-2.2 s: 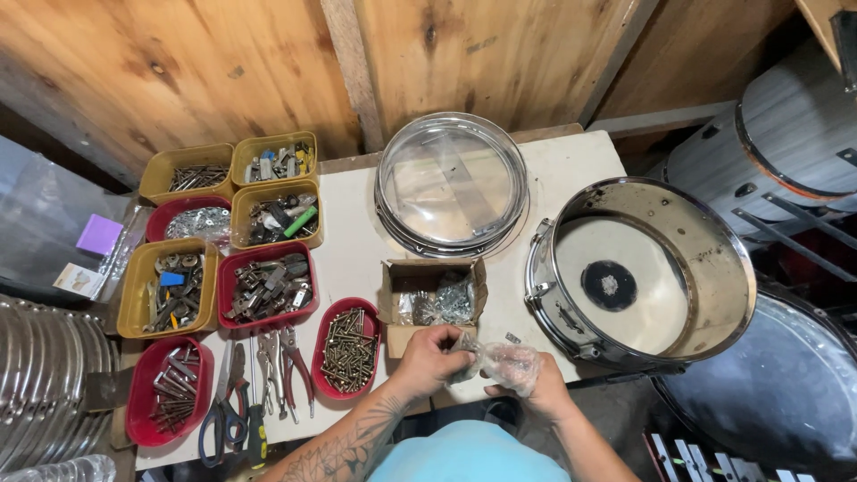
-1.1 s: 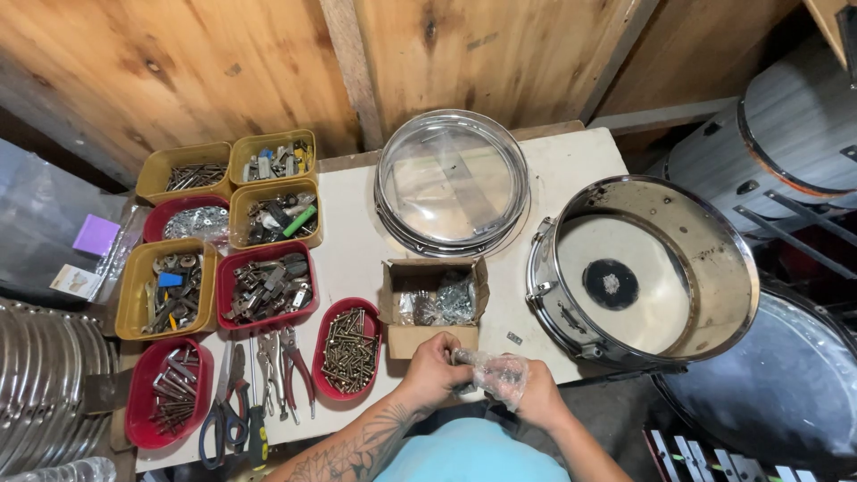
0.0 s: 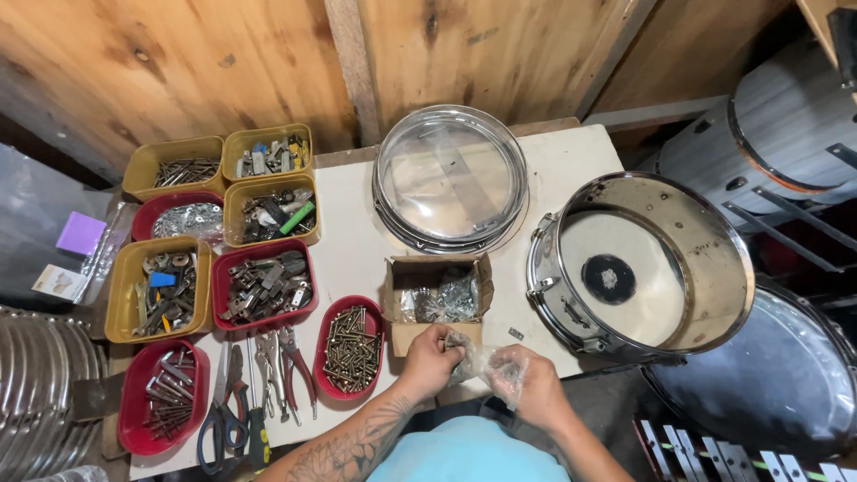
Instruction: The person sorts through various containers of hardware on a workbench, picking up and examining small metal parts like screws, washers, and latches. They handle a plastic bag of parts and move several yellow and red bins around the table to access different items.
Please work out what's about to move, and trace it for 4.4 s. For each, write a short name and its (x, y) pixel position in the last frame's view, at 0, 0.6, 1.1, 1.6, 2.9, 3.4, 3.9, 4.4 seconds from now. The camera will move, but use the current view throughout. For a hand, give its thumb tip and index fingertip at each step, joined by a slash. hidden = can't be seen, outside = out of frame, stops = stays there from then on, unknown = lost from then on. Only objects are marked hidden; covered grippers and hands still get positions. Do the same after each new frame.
small clear plastic bag: (493, 370) (500, 380) (497, 331) (492, 341) stops
small metal latch part: hidden hidden (574, 356) (590, 359) (634, 324) stops
left hand: (462, 351)/(460, 338) (489, 384)/(487, 377) (485, 328)/(481, 326) (596, 364)/(593, 357) (559, 316)/(553, 312) stops
right hand: (490, 379)/(492, 366) (501, 388)/(495, 378) (557, 354)/(558, 353) (582, 350)/(589, 366) (630, 325)/(624, 319) stops

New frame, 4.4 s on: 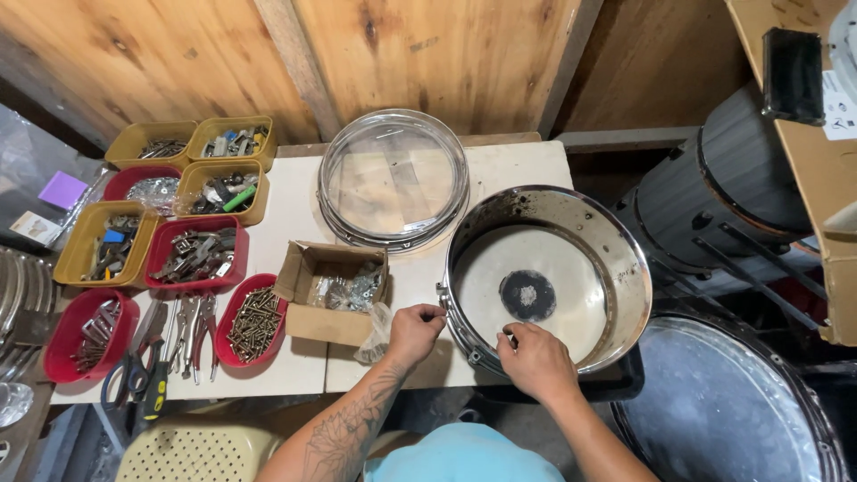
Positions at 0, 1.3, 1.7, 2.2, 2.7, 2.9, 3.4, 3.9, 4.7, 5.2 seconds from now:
small clear plastic bag: (375, 333) (375, 333) (375, 333) (375, 333) (379, 325) (375, 325) (375, 332) (374, 320) (364, 346) (357, 364)
left hand: (443, 319)/(446, 314) (447, 321)/(442, 315) (446, 320)/(442, 314) (435, 347)/(432, 342) (385, 342)/(383, 342) (375, 346)/(374, 340) (354, 333)/(351, 338) (361, 346)/(357, 334) (366, 384)/(374, 310) (333, 366)/(323, 375)
right hand: (501, 337)/(506, 335) (501, 339)/(507, 336) (501, 338)/(507, 333) (507, 331)/(508, 319) (391, 338)/(395, 338) (388, 339)/(384, 348) (388, 336)/(389, 347) (391, 335)/(388, 324) (387, 342)/(387, 358) (344, 362)/(351, 347)

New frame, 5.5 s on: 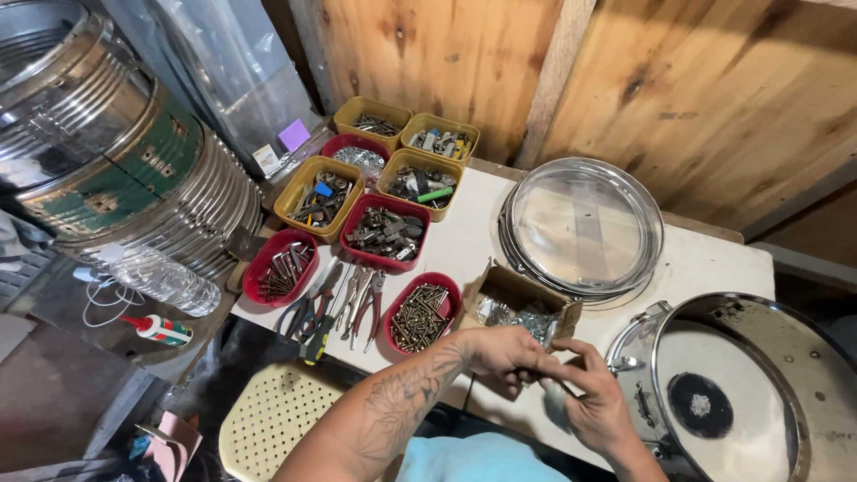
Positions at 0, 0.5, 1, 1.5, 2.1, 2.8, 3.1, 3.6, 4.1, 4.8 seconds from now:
small clear plastic bag: (557, 400) (535, 389) (544, 369) (551, 364) (553, 382) (554, 379) (556, 381) (553, 393) (579, 407) (638, 460)
left hand: (559, 365)/(539, 380) (542, 347)/(527, 369) (546, 364)/(539, 382) (556, 357)/(557, 351) (558, 384)/(566, 367) (550, 374)/(531, 378) (550, 375)/(533, 375) (553, 387)/(529, 387) (575, 401)/(588, 390) (633, 457)/(643, 449)
right hand: (544, 385)/(536, 361) (542, 387)/(539, 379) (539, 372)/(560, 398) (562, 368)/(557, 366) (556, 384)/(553, 384) (562, 382)/(561, 371) (562, 382)/(558, 369) (558, 398)/(547, 380) (585, 405)/(576, 397) (642, 433)/(631, 434)

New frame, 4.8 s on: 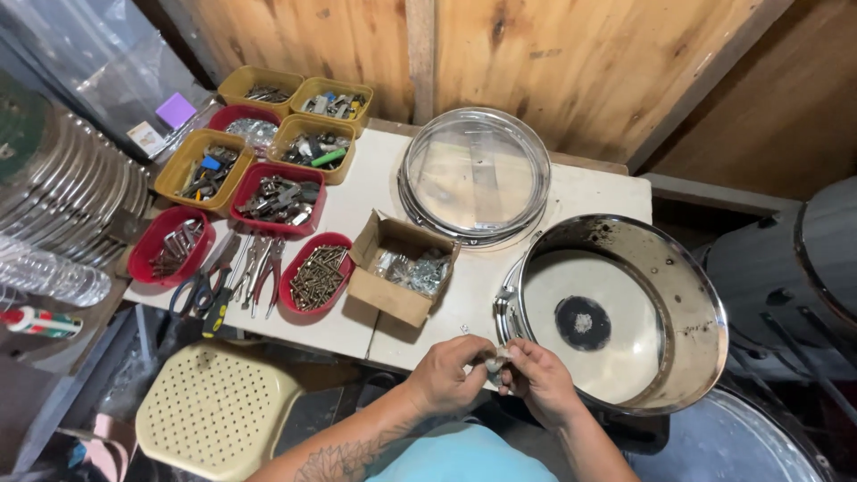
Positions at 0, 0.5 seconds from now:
left hand: (482, 364)/(492, 356) (471, 358)/(476, 343)
right hand: (509, 348)/(502, 351) (486, 347)/(485, 357)

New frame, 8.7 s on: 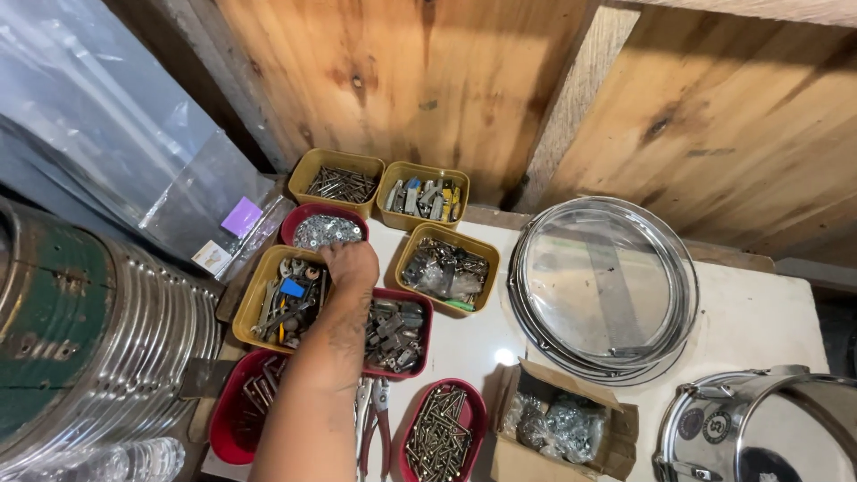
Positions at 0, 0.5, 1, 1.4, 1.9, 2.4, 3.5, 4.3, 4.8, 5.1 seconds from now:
red oval bin of washers: (325, 230) (347, 236) (364, 234) (420, 348) (434, 420) (428, 418) (429, 420) (426, 416) (427, 418) (433, 420)
left hand: (366, 256)/(360, 257) (386, 254)/(386, 245) (384, 276)/(391, 272) (408, 424)/(427, 412) (422, 477)/(415, 470) (412, 468)/(409, 457) (420, 475)/(409, 457) (416, 462)/(408, 446) (414, 465)/(407, 455) (412, 461)/(409, 459)

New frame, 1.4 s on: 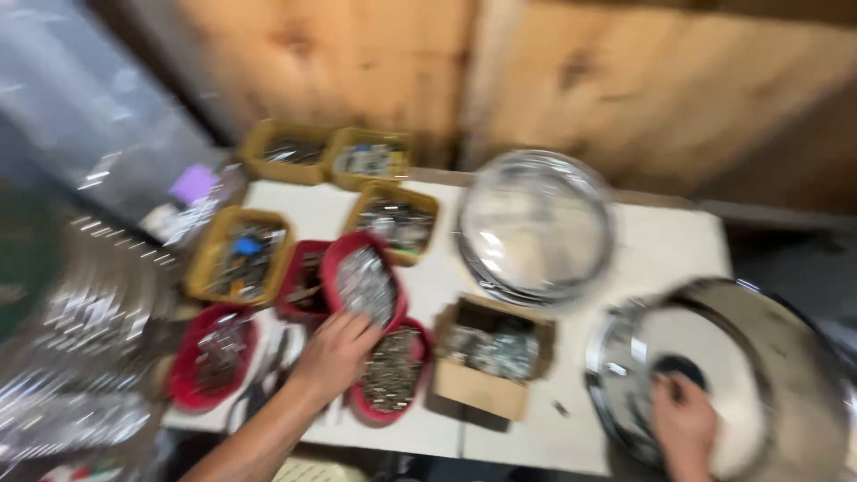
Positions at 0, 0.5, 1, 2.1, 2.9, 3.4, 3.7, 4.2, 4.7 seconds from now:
small metal latch part: (672, 386) (671, 393) (666, 405) (671, 408) (672, 409) (672, 410) (672, 410) (688, 410) (463, 446)
red oval bin of washers: (364, 283) (390, 360) (388, 363) (388, 365) (386, 363) (387, 363) (392, 364) (400, 373) (350, 411)
left hand: (357, 350)/(373, 337) (382, 411)/(374, 404) (375, 408)/(371, 399) (382, 414)/(371, 399) (379, 404)/(371, 391) (377, 406)/(369, 397) (374, 401)/(370, 399) (368, 399)/(367, 415) (318, 451)/(316, 481)
right hand: (663, 380)/(664, 377) (663, 384)/(659, 381) (657, 398)/(651, 392) (664, 400)/(652, 396) (665, 402)/(654, 399) (665, 402)/(653, 399) (665, 398)/(653, 397) (679, 402)/(681, 394) (458, 452)/(452, 439)

